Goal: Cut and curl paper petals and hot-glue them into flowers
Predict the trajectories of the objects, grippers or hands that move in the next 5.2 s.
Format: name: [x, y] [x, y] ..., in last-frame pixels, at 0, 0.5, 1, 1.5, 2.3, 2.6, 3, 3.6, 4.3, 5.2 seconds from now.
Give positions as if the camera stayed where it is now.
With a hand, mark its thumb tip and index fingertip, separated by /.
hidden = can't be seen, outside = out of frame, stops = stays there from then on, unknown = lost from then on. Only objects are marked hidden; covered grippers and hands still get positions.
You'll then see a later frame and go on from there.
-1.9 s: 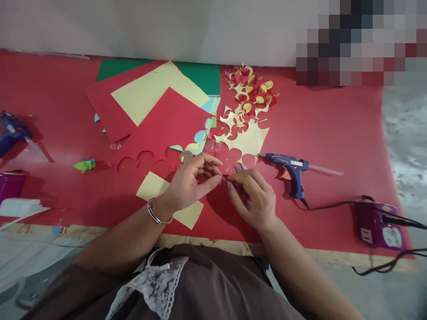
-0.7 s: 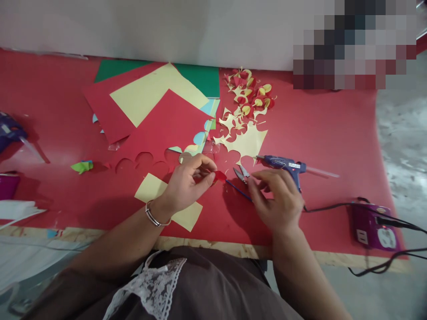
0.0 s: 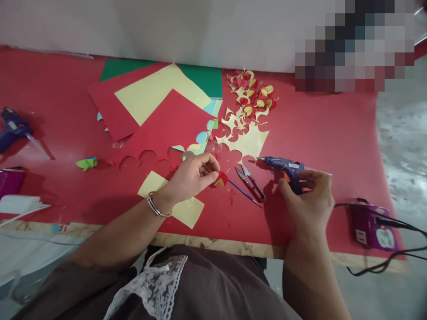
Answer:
blue hot glue gun: [288, 167] [262, 174] [259, 174] [260, 173] [262, 173] stops
left hand: [219, 175]/[215, 174] [220, 182]/[220, 181] [218, 184]/[220, 183] [218, 184]/[220, 183] [218, 182]/[219, 182] [217, 182]/[218, 181] stops
right hand: [280, 179]/[298, 176] [262, 189]/[276, 185] [260, 189]/[271, 187] [262, 188]/[271, 190] [263, 188]/[273, 192] stops

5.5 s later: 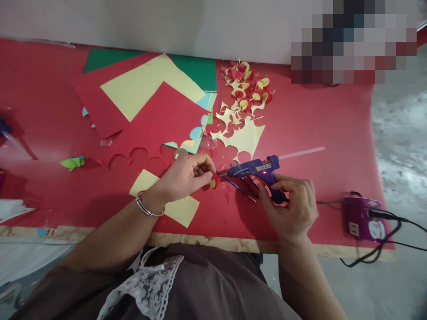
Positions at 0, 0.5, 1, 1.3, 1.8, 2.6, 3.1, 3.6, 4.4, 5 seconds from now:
blue hot glue gun: [261, 169] [264, 168] [287, 165] [299, 166] [295, 168] stops
red and yellow paper flower piece: [214, 181] [217, 176] [211, 169] [210, 165] [220, 167] [222, 171] [212, 164] [207, 163] [197, 171] [197, 171]
left hand: [213, 177]/[212, 176] [217, 170]/[214, 168] [215, 153]/[207, 164] [209, 154]/[204, 157] [217, 168]/[213, 165] [228, 181]/[219, 170] [214, 167]/[209, 160] [207, 170]/[208, 165] [180, 148]/[187, 143] [183, 201]/[181, 205]
right hand: [260, 185]/[272, 190] [261, 185]/[276, 189] [284, 179]/[301, 182] [293, 177]/[308, 181] [261, 181]/[266, 179] [227, 183]/[223, 184] [236, 179]/[233, 180] [237, 179]/[234, 178] [244, 175]/[245, 178] [236, 182]/[238, 181]

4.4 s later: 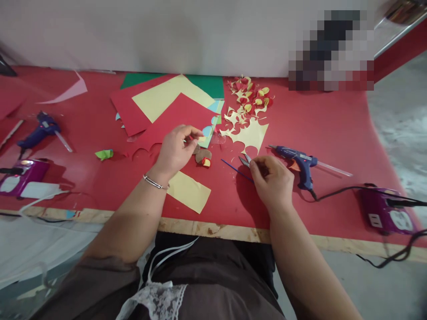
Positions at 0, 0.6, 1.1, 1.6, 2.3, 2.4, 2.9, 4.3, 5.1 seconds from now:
black thread snips: [247, 162] [247, 162] [254, 167] [275, 162] [260, 100] [258, 98] [259, 102] [248, 134] [248, 135]
small yellow paper sheet: [183, 188] [184, 189] [214, 195] [226, 177] [219, 106] [218, 103] [214, 117] [211, 145] [215, 152]
thin blue pen refill: [237, 170] [237, 170] [244, 165] [255, 179] stops
left hand: [194, 140]/[200, 136] [195, 187]/[194, 189] [233, 187]/[228, 186] [239, 159]/[231, 160] [244, 86]/[230, 102] [241, 82]/[227, 100] [242, 89]/[236, 107] [238, 120]/[226, 137] [238, 124]/[230, 140]
right hand: [252, 162]/[253, 167] [245, 171]/[247, 171] [256, 176]/[257, 176] [272, 166]/[274, 170] [265, 102]/[255, 104] [264, 103]/[254, 105] [266, 107]/[255, 110] [252, 139]/[245, 141] [253, 139]/[244, 143]

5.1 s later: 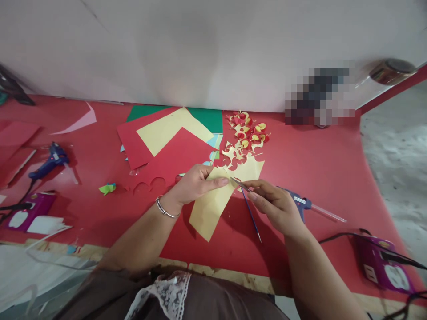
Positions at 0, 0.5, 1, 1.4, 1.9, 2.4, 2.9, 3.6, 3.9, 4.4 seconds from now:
small yellow paper sheet: [211, 204] [204, 214] [209, 212] [207, 213] [207, 208] stops
left hand: [233, 181]/[225, 190] [233, 182]/[233, 188] [236, 185]/[233, 192] [233, 188]/[233, 192] [232, 180]/[232, 181] [234, 181]/[233, 181] [234, 181]/[235, 181] [234, 182]/[233, 183] stops

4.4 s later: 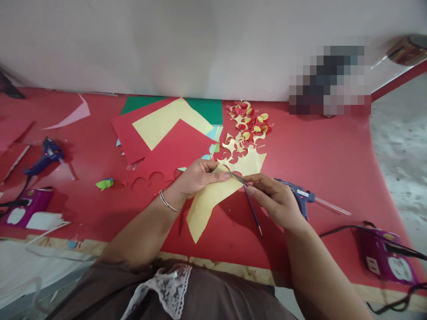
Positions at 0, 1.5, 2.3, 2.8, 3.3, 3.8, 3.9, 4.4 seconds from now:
left hand: [235, 177]/[233, 178] [237, 184]/[232, 184] [237, 185]/[231, 186] [237, 185]/[231, 186] [238, 185]/[232, 188] [240, 189]/[235, 188] stops

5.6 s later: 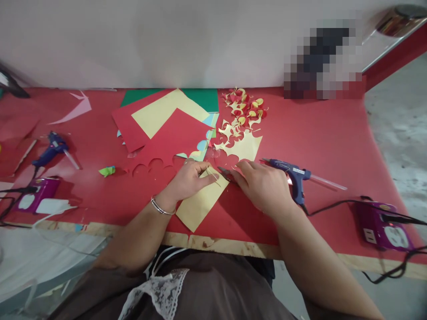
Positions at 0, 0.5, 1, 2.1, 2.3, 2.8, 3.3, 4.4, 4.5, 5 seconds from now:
small yellow paper sheet: [201, 200] [193, 194] [176, 182] [167, 179] stops
thin yellow paper strip: [215, 178] [216, 177] [220, 168] [211, 169] [211, 170] [216, 169] [218, 173] [219, 169] [220, 170] [216, 170]
left hand: [223, 176]/[201, 180] [214, 171]/[192, 176] [189, 152]/[184, 139] [216, 168]/[207, 163] [216, 168]/[206, 163] [219, 174]/[214, 165] [220, 176]/[217, 165] stops
right hand: [233, 171]/[241, 176] [223, 179]/[225, 185] [220, 176]/[228, 184] [221, 176]/[221, 178] [221, 179]/[215, 177] [223, 176]/[222, 178] stops

